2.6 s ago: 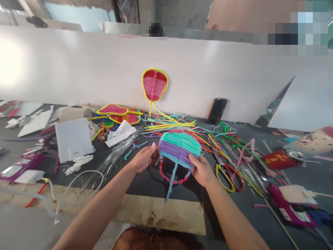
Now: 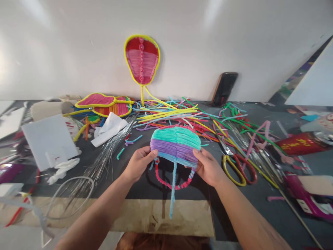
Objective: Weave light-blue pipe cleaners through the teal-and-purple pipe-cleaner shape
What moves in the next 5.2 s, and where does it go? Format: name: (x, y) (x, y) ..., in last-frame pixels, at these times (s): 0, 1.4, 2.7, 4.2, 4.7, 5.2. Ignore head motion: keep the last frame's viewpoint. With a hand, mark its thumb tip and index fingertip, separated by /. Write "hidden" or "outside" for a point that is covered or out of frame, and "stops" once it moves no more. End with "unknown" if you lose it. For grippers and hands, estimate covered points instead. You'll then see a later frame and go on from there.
teal-and-purple pipe-cleaner fan: (176, 150) (156, 150) (156, 151) (153, 152) (157, 153) (154, 151)
left hand: (159, 150)/(159, 156) (164, 169)/(164, 172) (172, 165)/(169, 170) (167, 174)/(168, 172) (168, 178)/(171, 170) (168, 173)/(169, 170)
right hand: (192, 150)/(187, 145) (169, 189)/(168, 190) (176, 170)/(174, 171) (171, 190)/(168, 191) (167, 180)/(167, 185) (177, 162)/(178, 165)

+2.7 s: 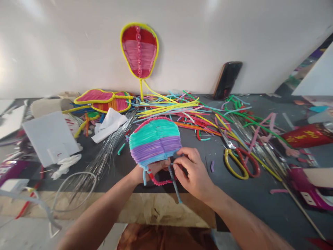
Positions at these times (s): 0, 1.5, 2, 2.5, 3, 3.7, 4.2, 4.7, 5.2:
teal-and-purple pipe-cleaner fan: (156, 146) (153, 146) (157, 147) (154, 146) (160, 153) (160, 152) (161, 153) (153, 145) (158, 153)
left hand: (173, 160)/(170, 164) (167, 168)/(168, 166) (168, 172)/(171, 165) (168, 167)/(169, 164) (174, 179)/(180, 173) (174, 177)/(180, 170) (176, 179)/(182, 175) (168, 166)/(168, 161) (173, 177)/(176, 173)
right hand: (177, 165)/(174, 165) (171, 184)/(169, 185) (168, 175)/(168, 180) (177, 156)/(179, 159) (178, 171)/(171, 168) (177, 171)/(169, 167) (176, 174)/(168, 169) (196, 152)/(194, 148) (183, 154)/(180, 150)

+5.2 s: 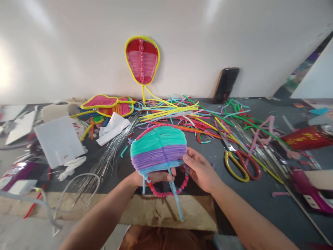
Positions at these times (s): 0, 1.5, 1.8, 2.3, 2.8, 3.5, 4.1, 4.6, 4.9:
teal-and-purple pipe-cleaner fan: (159, 155) (162, 134) (167, 138) (168, 138) (179, 143) (180, 143) (185, 143) (179, 149) (179, 138)
left hand: (174, 178)/(176, 174) (171, 157)/(174, 159) (167, 164)/(171, 166) (168, 154)/(168, 157) (164, 152)/(164, 154) (166, 154)/(172, 149) (150, 168)/(150, 153) (152, 174)/(158, 161) (161, 164)/(163, 159)
right hand: (183, 156)/(180, 152) (198, 163)/(195, 151) (199, 147)/(195, 142) (198, 145)/(192, 140) (195, 148)/(192, 145) (194, 147)/(192, 145) (200, 144)/(198, 142) (199, 147)/(194, 147) (206, 153)/(192, 149)

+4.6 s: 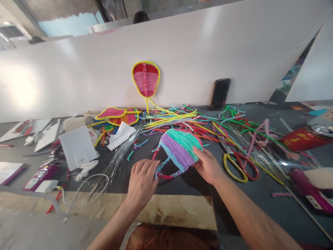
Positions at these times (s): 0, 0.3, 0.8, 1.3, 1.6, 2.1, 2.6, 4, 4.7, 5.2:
teal-and-purple pipe-cleaner fan: (178, 151) (176, 140) (186, 133) (189, 143) (190, 144) (191, 146) (180, 129) (203, 149) (180, 146) (167, 137)
left hand: (155, 174)/(159, 162) (162, 164)/(164, 160) (175, 155)/(177, 152) (179, 163)/(178, 156) (182, 165)/(179, 160) (180, 161)/(179, 163) (165, 152)/(165, 151) (172, 162)/(177, 160) (177, 167)/(179, 166) (174, 161)/(174, 158)
right hand: (194, 147)/(190, 148) (198, 151)/(187, 149) (188, 156)/(183, 153) (184, 157)/(178, 155) (183, 156)/(179, 155) (183, 156)/(178, 154) (198, 143)/(200, 144) (182, 156)/(181, 161) (176, 161)/(179, 165) (178, 163)/(175, 165)

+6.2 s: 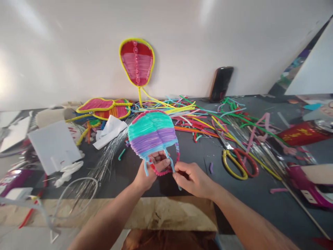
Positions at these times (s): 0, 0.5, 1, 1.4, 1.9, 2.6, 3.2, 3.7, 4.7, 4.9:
teal-and-purple pipe-cleaner fan: (153, 140) (154, 142) (153, 144) (149, 142) (167, 150) (154, 142) (151, 144) (154, 149) (146, 144) (147, 143)
left hand: (172, 160)/(171, 157) (172, 158)/(170, 159) (172, 157)/(171, 159) (162, 153)/(162, 154) (172, 176)/(173, 176) (167, 161)/(168, 162) (169, 156)/(168, 158) (173, 163)/(173, 166) (169, 154)/(168, 158) (169, 154)/(168, 156)
right hand: (175, 175)/(182, 180) (176, 176)/(178, 183) (175, 171)/(171, 173) (178, 161)/(175, 162) (178, 201)/(175, 201) (175, 162)/(178, 168) (185, 151)/(184, 156) (180, 167)/(173, 163) (175, 167)/(172, 168) (172, 170)/(167, 170)

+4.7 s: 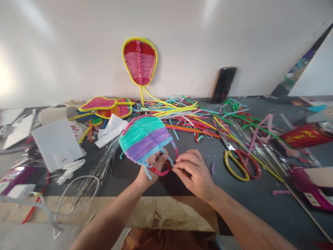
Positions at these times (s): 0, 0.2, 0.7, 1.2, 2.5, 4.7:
teal-and-purple pipe-cleaner fan: (147, 143) (149, 142) (146, 140) (140, 146) (146, 153) (144, 151)
left hand: (170, 153)/(169, 158) (170, 153)/(170, 156) (170, 156)/(166, 150) (171, 155)/(165, 152) (173, 164)/(167, 160) unknown
right hand: (176, 167)/(173, 168) (173, 169)/(168, 170) (188, 159)/(182, 160) (179, 164)/(176, 165) (171, 178)/(169, 183) (180, 163)/(173, 157)

